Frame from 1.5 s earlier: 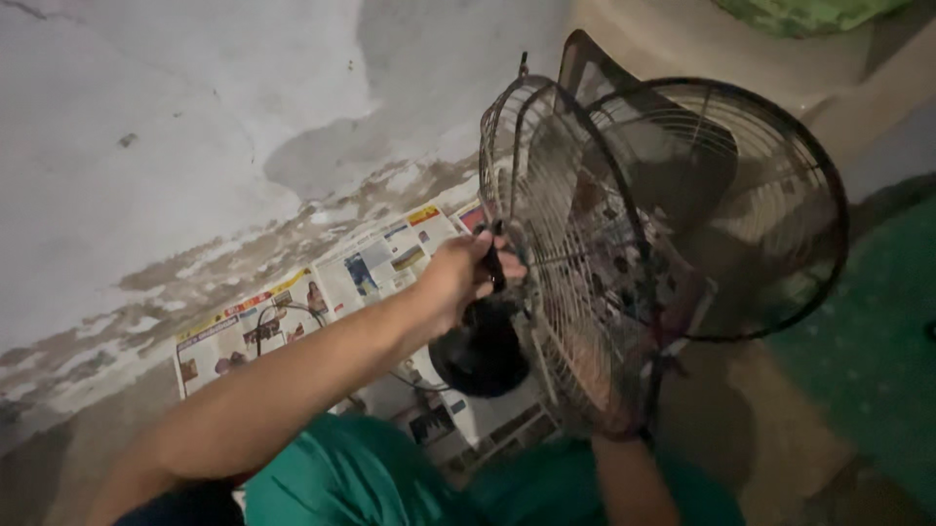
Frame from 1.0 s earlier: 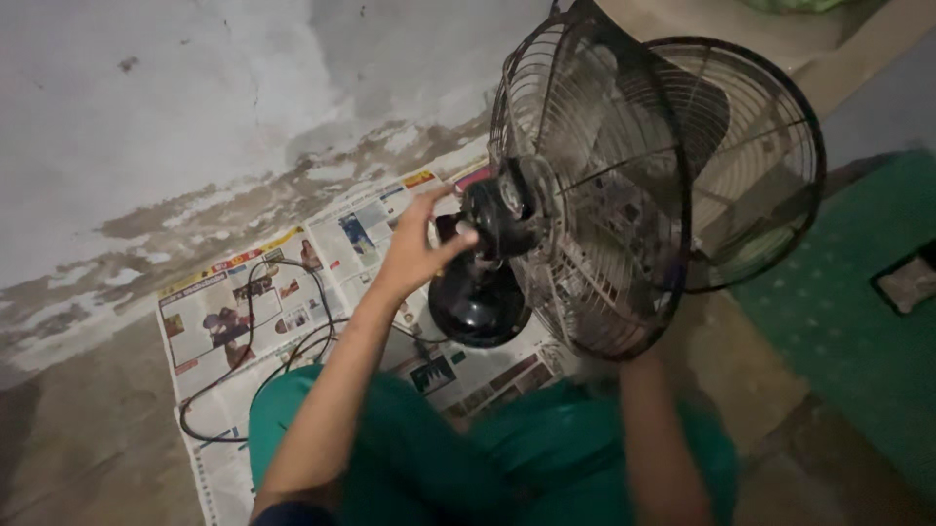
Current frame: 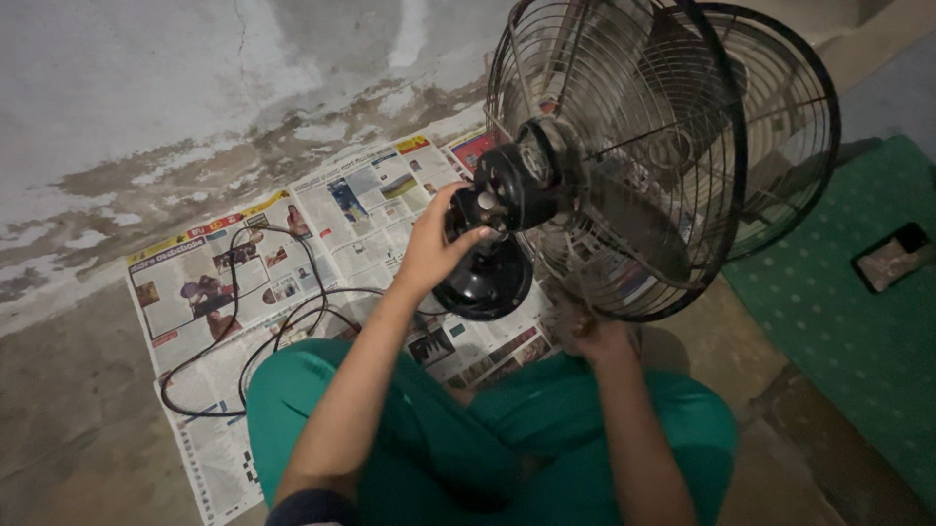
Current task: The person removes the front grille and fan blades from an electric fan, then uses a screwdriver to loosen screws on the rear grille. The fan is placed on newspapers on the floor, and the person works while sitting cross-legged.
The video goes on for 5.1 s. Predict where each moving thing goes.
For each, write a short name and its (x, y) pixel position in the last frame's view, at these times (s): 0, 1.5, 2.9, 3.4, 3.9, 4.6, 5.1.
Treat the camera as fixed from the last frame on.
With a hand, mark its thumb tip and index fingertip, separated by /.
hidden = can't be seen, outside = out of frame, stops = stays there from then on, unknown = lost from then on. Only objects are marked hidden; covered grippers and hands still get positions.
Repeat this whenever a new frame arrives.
black table fan: (544, 190) (551, 194) (519, 219) (517, 230) (515, 217) (513, 245) (503, 244)
grey cleaning rag: (573, 314) (612, 323) stops
yellow screwdriver: hidden hidden (493, 346) (457, 354) (557, 302) hidden hidden
left hand: (486, 231)/(464, 186) (513, 230)/(492, 206) (423, 221)/(418, 208) (421, 262)/(400, 222) (339, 212)/(331, 190) (305, 257)/(330, 237) (306, 221)/(335, 211)
right hand: (595, 294)/(571, 283) (574, 288)/(567, 267) (483, 338)/(471, 333) (446, 366)/(448, 333) (540, 322)/(547, 314) (483, 275)/(485, 273) (469, 268)/(470, 260)

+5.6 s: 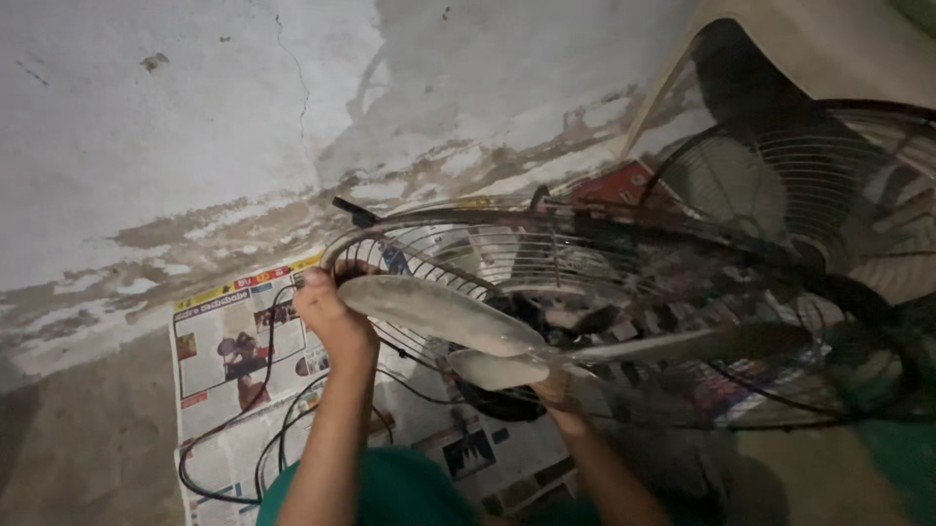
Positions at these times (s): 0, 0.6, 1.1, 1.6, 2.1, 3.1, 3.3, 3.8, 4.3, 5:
black table fan: (544, 319) (516, 319) (514, 288) (493, 324) (515, 347) (536, 257) (545, 258) (541, 264) (544, 254) (555, 270)
left hand: (306, 269)/(362, 268) (293, 229)/(336, 224) (362, 269)/(365, 248) outside/(509, 472) (372, 390)/(322, 327) (484, 372)/(479, 348) (485, 411)/(458, 374) (496, 445)/(473, 400) (495, 446)/(482, 410) (503, 456)/(485, 416)
right hand: (511, 351)/(516, 334) (539, 367)/(536, 346) (610, 366)/(631, 316) (561, 307)/(583, 237) (541, 376)/(602, 302) (564, 368)/(570, 346) (529, 363)/(534, 345) (496, 346)/(494, 337) (532, 374)/(544, 344) (505, 339)/(508, 335)

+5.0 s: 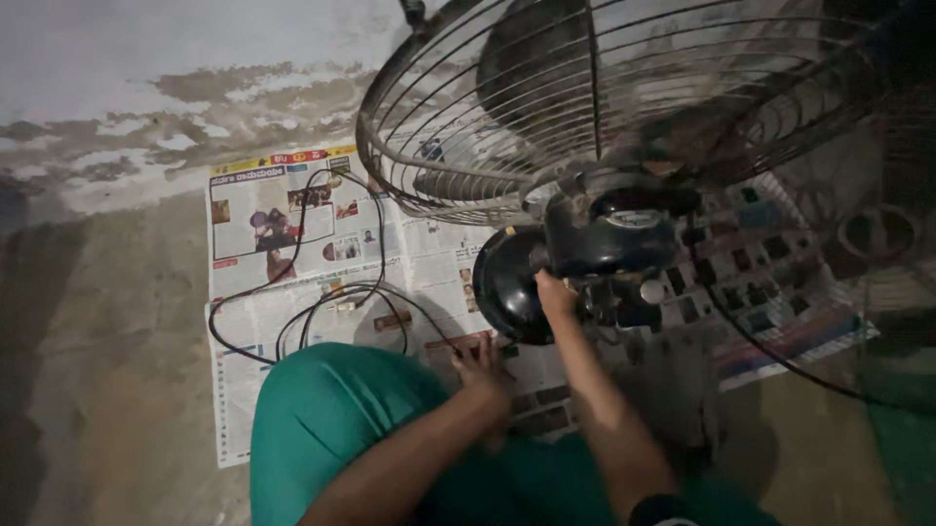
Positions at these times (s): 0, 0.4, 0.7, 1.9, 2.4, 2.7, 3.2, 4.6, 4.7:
black table fan: (600, 212) (605, 205) (615, 188) (597, 194) (574, 203) (569, 206) (555, 177) (540, 183) (539, 183)
left hand: (510, 382)/(498, 343) (507, 388)/(497, 340) (510, 383)/(501, 340) (547, 317)/(528, 266) (581, 252)/(568, 234) (564, 251)/(563, 244) (534, 253)/(530, 230) (512, 235)/(518, 218) (513, 234)/(519, 217)
right hand: (534, 271)/(538, 268) (540, 257)/(538, 254) (552, 244)/(560, 235) (621, 288)/(632, 278) (597, 272)/(606, 271) (593, 266)/(600, 269) (589, 257)/(586, 266) (737, 269)/(700, 256) (737, 261)/(703, 255)

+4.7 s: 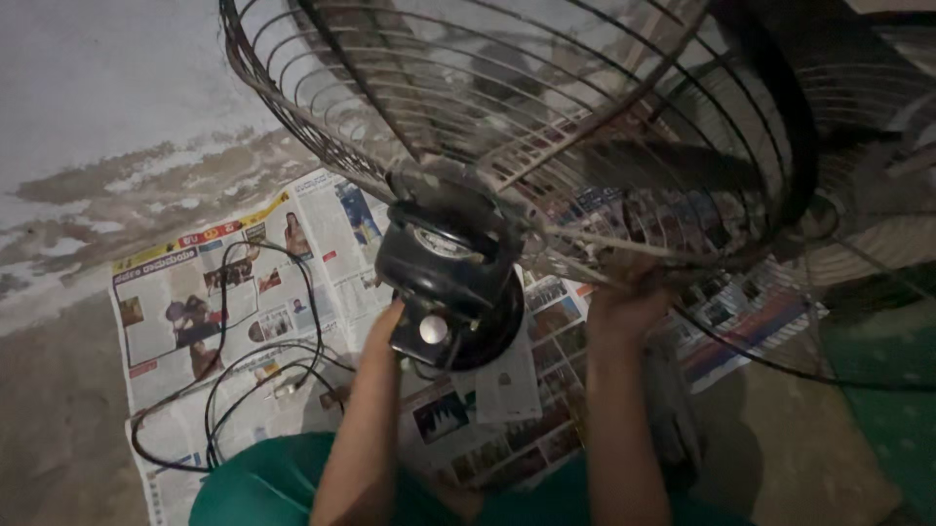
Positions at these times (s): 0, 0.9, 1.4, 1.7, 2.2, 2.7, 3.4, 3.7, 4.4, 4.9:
black table fan: (465, 219) (497, 237) (519, 224) (504, 244) (445, 278) (298, 317) (307, 310) (341, 299) (406, 297) (398, 305)
left hand: (450, 276)/(454, 256) (474, 280)/(478, 255) (498, 314)/(512, 312) (544, 328)/(541, 310) (533, 330)/(548, 316) (370, 279)/(404, 343) (355, 293)/(369, 318) (428, 289)/(431, 299) (405, 282)/(417, 289) (383, 294)/(409, 286)
right hand: (684, 264)/(647, 265) (758, 398)/(706, 365) (764, 430)/(694, 394) (814, 379)/(798, 318) (632, 318)/(582, 352) (331, 305)/(351, 329) (235, 331)/(268, 359) (238, 328)/(276, 360) (361, 518)/(358, 485) (564, 271)/(542, 257)

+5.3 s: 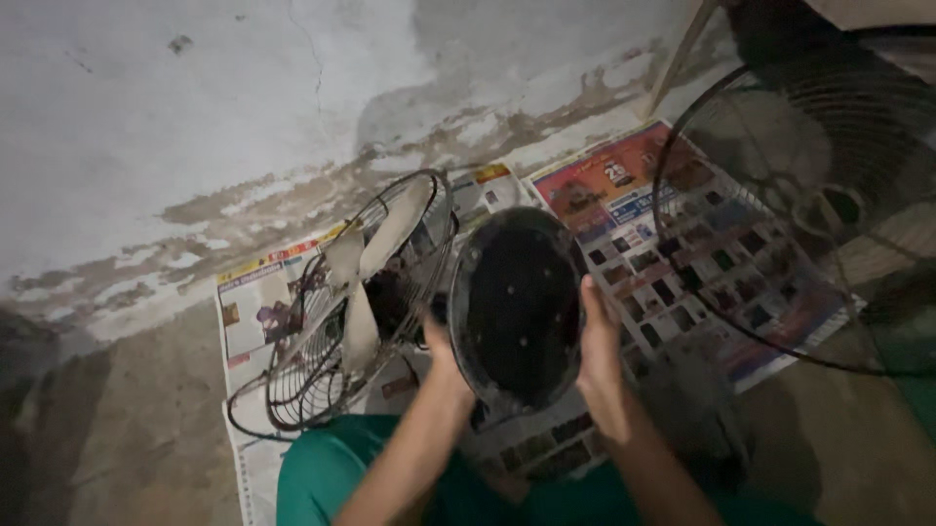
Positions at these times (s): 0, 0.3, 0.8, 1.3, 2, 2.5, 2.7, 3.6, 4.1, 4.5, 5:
black table fan: (436, 307) (424, 326) (393, 360) (382, 361) (447, 362) (470, 340) (474, 337) (454, 332) (441, 344) stops
left hand: (426, 309)/(483, 288) (452, 308)/(482, 295) (425, 344)/(454, 333) (404, 355)/(443, 353) (414, 482)/(427, 379) (479, 345)/(493, 304) (474, 343)/(488, 310) (459, 349)/(479, 325) (439, 337)/(464, 314) (422, 326)/(448, 304) (354, 375)/(375, 355)
right hand: (590, 278)/(571, 269) (581, 303)/(559, 292) (531, 324)/(529, 312) (541, 342)/(552, 356) (633, 419)/(634, 410) (606, 401)/(600, 417) (595, 404)/(590, 379) (577, 399)/(561, 414) (548, 368)/(532, 350) (540, 357)/(522, 352) (534, 352)/(536, 353)

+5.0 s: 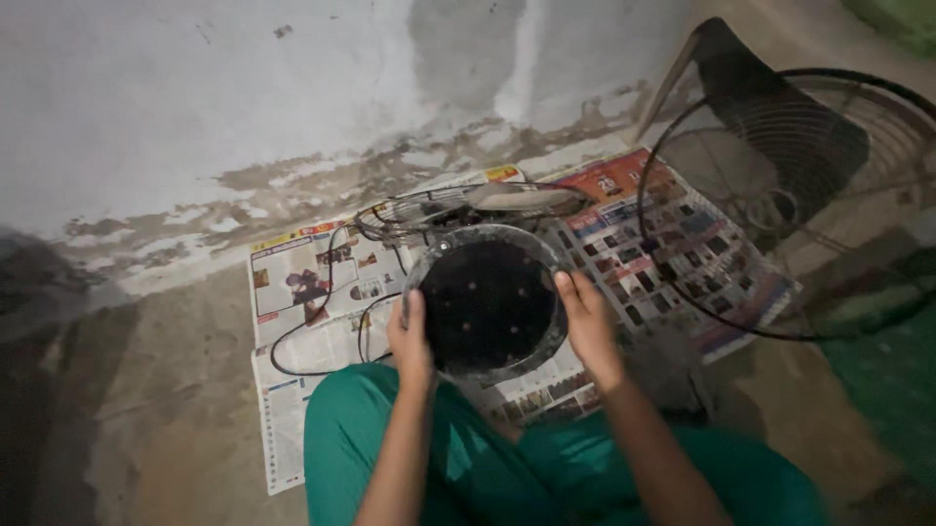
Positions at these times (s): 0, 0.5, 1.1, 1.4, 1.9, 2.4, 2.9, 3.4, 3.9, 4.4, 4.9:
black table fan: (480, 278) (492, 269) (488, 271) (485, 269) (475, 273) (477, 271) (474, 276) (479, 273) (503, 277) (495, 276) (468, 274)
grey cleaning rag: (661, 373) (661, 373) (661, 373) (661, 373) (661, 373) (661, 373) (661, 373) (661, 373) (661, 373) (678, 366) (536, 241)
grey-handled screwdriver: hidden hidden hidden hidden (501, 417) (562, 257) (508, 282) (492, 293) (616, 339) hidden hidden
left hand: (413, 296)/(424, 289) (437, 261)/(444, 272) (428, 271)/(434, 270) (423, 272)/(427, 260) (429, 276)/(425, 266) (420, 273)/(440, 268) (445, 275)/(445, 264) (446, 274)/(444, 265) (452, 273)/(451, 263) (440, 275)/(430, 263) (414, 273)/(438, 273)
right hand: (562, 280)/(559, 289) (577, 270)/(564, 270) (540, 343)/(543, 328) (506, 344)/(516, 324) (518, 430)/(510, 413) (545, 250)/(554, 245) (496, 273)/(497, 263) (489, 283)/(490, 273) (614, 327)/(619, 307) (674, 344)/(700, 341) (544, 267)/(549, 228)

